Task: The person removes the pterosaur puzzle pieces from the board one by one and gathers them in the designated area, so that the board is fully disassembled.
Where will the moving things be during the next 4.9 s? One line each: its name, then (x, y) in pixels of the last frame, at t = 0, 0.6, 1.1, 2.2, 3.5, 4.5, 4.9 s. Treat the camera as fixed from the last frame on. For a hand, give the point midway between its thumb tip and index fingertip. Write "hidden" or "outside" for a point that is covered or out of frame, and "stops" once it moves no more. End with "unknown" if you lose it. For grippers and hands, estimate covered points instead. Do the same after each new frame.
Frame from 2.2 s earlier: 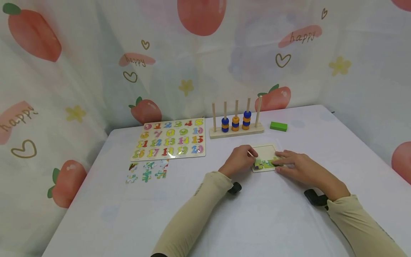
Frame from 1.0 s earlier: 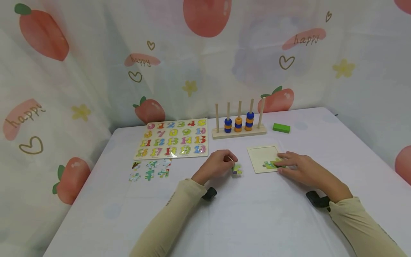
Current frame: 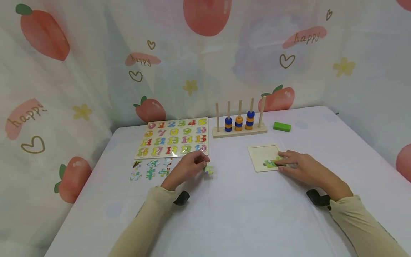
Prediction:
green jigsaw corner piece with dark brown patch: (209, 171) (183, 174) (163, 179) (130, 189) stops
left hand: (215, 162) (190, 166) (169, 172) (138, 183) (174, 150) (243, 148) (262, 153)

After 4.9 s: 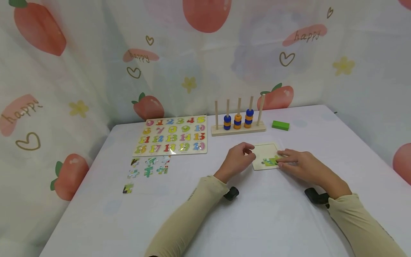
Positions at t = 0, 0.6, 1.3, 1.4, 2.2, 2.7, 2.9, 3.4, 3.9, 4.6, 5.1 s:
green and teal jigsaw edge piece: (268, 162) (268, 162) (268, 162) (268, 162) (270, 162) (267, 163) (262, 163) (246, 164) (238, 165) (215, 166) (188, 172)
left hand: (260, 152) (270, 160) (275, 165) (275, 164) (273, 160) (269, 160) (265, 160) (249, 161) (241, 162) (218, 163) (192, 168)

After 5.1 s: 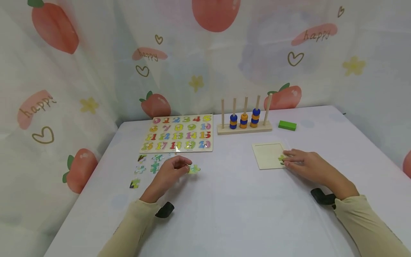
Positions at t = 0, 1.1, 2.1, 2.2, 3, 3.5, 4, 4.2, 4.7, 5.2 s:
green and teal jigsaw edge piece: (193, 169) (154, 179) (152, 182) stops
left hand: (198, 166) (158, 177) (168, 158) (172, 154) (215, 146) (241, 146) (266, 149) (274, 149) (287, 153) (285, 155)

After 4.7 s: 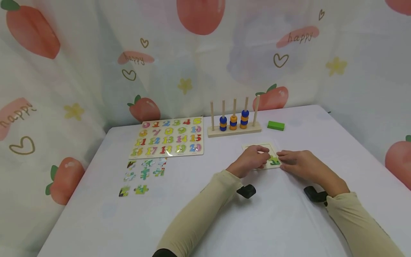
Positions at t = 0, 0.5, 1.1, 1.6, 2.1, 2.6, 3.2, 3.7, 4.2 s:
green jigsaw corner piece with leaf pattern: (274, 161) (274, 161) (274, 161) (276, 160) (275, 159) (270, 156) (254, 158) (247, 160) (236, 161)
left hand: (276, 153) (275, 155) (275, 155) (278, 159) (279, 158) (274, 153) (259, 154) (252, 156) (241, 158)

